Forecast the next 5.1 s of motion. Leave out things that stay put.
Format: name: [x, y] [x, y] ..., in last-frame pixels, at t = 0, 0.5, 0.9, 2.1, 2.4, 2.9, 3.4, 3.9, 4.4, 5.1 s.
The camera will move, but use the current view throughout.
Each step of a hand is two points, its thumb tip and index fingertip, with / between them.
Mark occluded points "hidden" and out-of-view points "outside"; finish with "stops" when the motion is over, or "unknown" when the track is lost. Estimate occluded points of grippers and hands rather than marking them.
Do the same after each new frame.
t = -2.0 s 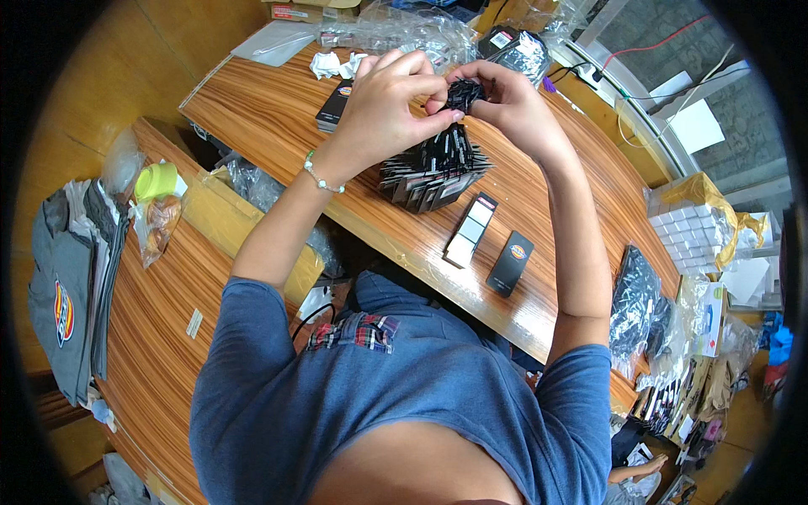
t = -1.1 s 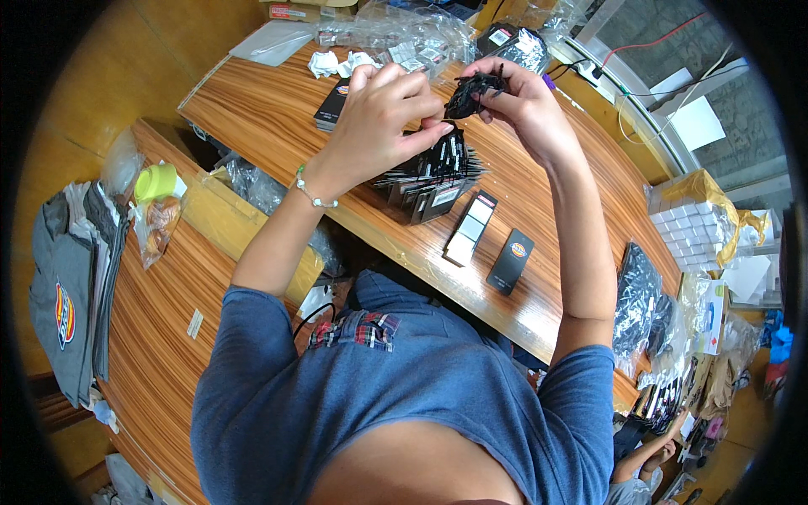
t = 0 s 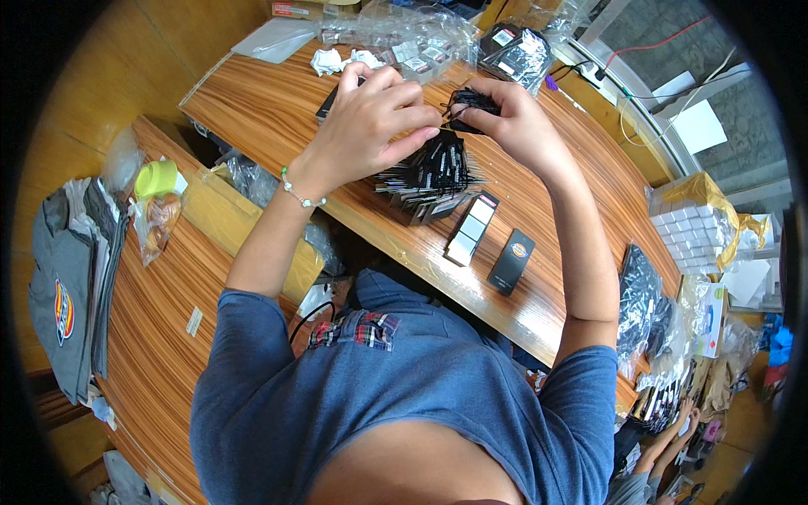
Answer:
left hand: [433, 133]/[427, 124] [429, 122]/[440, 116] [423, 124]/[430, 116] [433, 126]/[433, 116] [440, 133]/[427, 117] [445, 138]/[432, 120] [443, 136]/[430, 124] [444, 137]/[429, 122] [448, 116]/[441, 104] [436, 67]/[440, 48]
right hand: [455, 113]/[452, 101] [453, 123]/[443, 105] [469, 103]/[460, 99] [472, 93]/[466, 100] [479, 89]/[470, 89] [500, 82]/[484, 77] [467, 123]/[455, 88] [468, 115]/[455, 101] [463, 93]/[458, 92] [431, 119]/[427, 107]

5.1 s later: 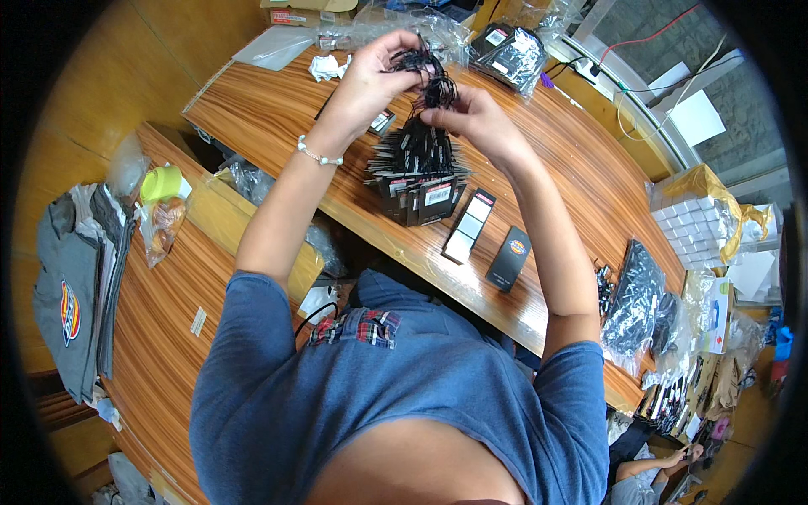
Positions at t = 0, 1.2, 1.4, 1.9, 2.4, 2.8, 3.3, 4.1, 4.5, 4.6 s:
bundle of black hang tags with strings: [418, 164] [414, 139] [414, 139] [415, 140] [420, 127] [417, 123] [428, 109] [582, 110] [565, 93] [548, 86]
left hand: [424, 68]/[427, 50] [425, 84]/[428, 71] [420, 47]/[427, 45] [341, 22]/[352, 17] [405, 76]/[410, 66] [446, 58]/[444, 65] [476, 3]/[475, 13] [628, 31]/[623, 32] [582, 13]/[572, 10] [567, 9]/outside
right hand: [422, 119]/[418, 107] outside [464, 72]/[448, 58] [418, 79]/[411, 79] [437, 41]/[434, 47] outside [648, 170]/[640, 153] [592, 280]/[591, 276] stops

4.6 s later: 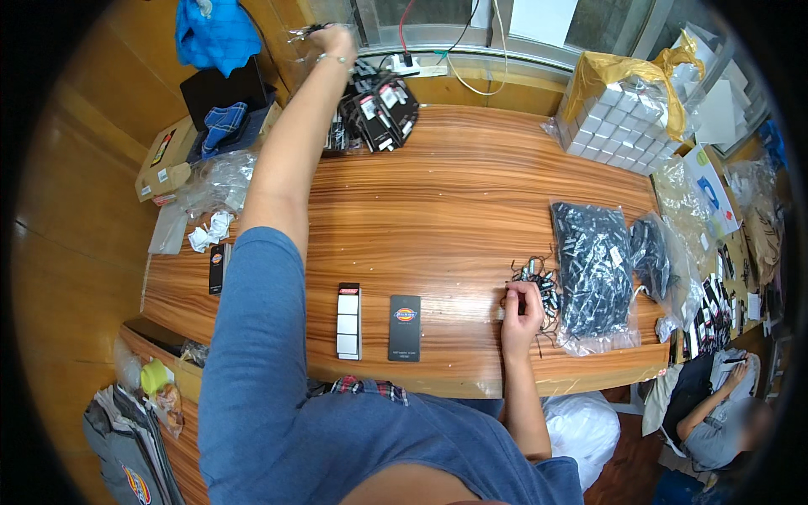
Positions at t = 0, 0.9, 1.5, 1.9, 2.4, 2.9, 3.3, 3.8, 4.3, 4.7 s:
bundle of black hang tags with strings: [379, 107] [360, 137] stops
stack of small barcode tags: [241, 271] [241, 271] [241, 271] [241, 271] [257, 254] [259, 264] [363, 320] [380, 329] [377, 317] [369, 314]
left hand: [334, 26]/[318, 29] [283, 128]/[257, 116] [333, 330]/[331, 315] [319, 347]/[299, 331] [262, 258]/[249, 247] [261, 274]/[255, 261] [378, 324]/[383, 302] [398, 328]/[394, 290] [399, 324]/[391, 302] [391, 319]/[391, 289]
right hand: [514, 292]/[512, 289] [513, 284]/[509, 283] [495, 302]/[490, 299] [461, 368]/[458, 365] [465, 356]/[469, 345] [457, 360]/[458, 352] [398, 358]/[397, 326] [397, 350]/[399, 320] [405, 329]/[400, 314] [413, 314]/[409, 298]

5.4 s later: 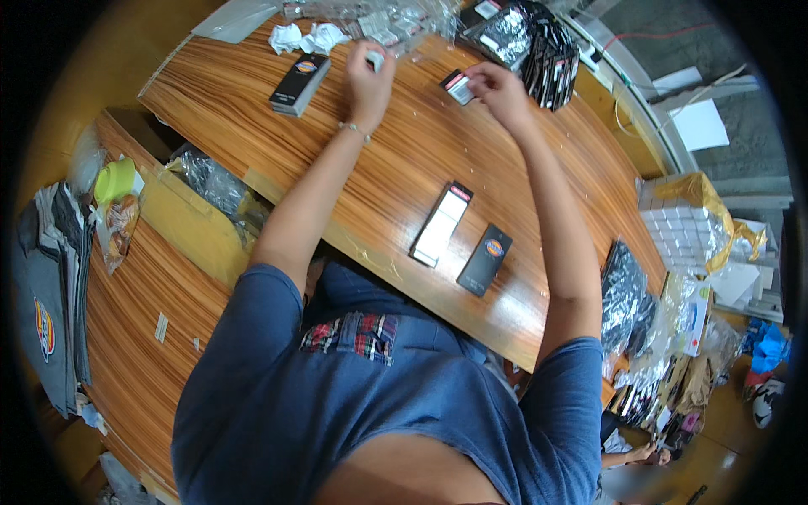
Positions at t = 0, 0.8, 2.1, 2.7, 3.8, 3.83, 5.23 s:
single small barcode tag: [458, 87] [494, 151] [466, 53] [465, 58] [476, 143] [484, 153] [509, 95]
right hand: [468, 82]/[465, 74] [492, 134]/[485, 135] [472, 50]/[473, 49] [467, 55]/[465, 50] [473, 126]/[466, 122] [480, 131]/[473, 127] [515, 92]/[514, 89]

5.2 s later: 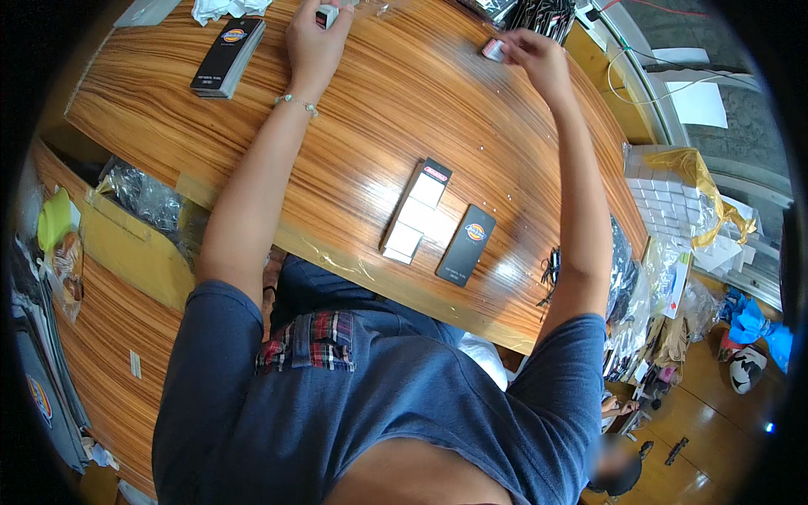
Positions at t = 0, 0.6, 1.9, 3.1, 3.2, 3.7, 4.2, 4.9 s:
single small barcode tag: [495, 49] [525, 143] [555, 118] [554, 141] [566, 129] [532, 71] [477, 97] [468, 184]
right hand: [503, 46]/[501, 43] [532, 131]/[526, 127] [562, 113]/[559, 109] [563, 134]/[562, 133] [573, 126]/[572, 126] [538, 68]/[538, 63] [477, 93]/[474, 89] [479, 183]/[477, 179]

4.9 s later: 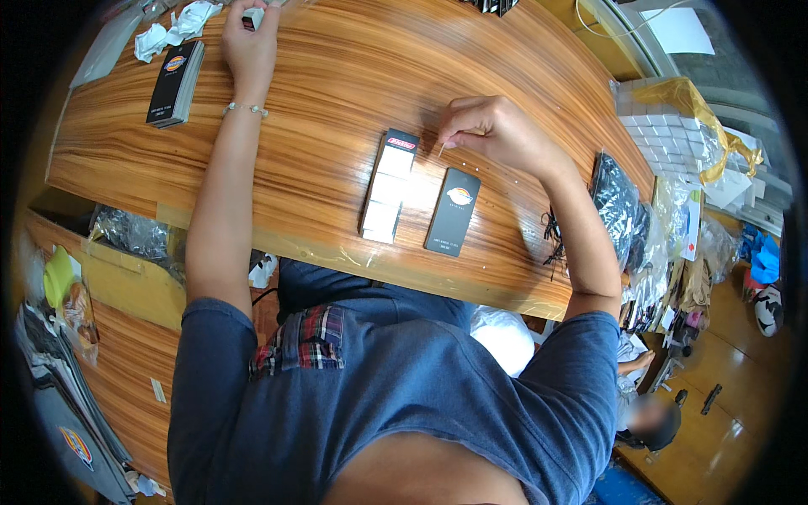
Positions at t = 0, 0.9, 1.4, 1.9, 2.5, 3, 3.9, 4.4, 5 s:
single small barcode tag: [439, 148] [503, 145] [513, 252] [506, 302] [485, 312] [498, 209] [542, 227] [524, 227] [525, 138]
left hand: [277, 5]/[267, 12] [278, 5]/[269, 10] [271, 3]/[259, 10] [265, 0]/[251, 8] [266, 2]/[252, 8] stops
right hand: [451, 144]/[448, 140] [517, 142]/[514, 137] [512, 267]/[517, 246] [500, 313]/[507, 305] [489, 325]/[493, 317] [504, 231]/[508, 223] [548, 241]/[552, 234] [539, 248]/[539, 237] [542, 164]/[538, 152]

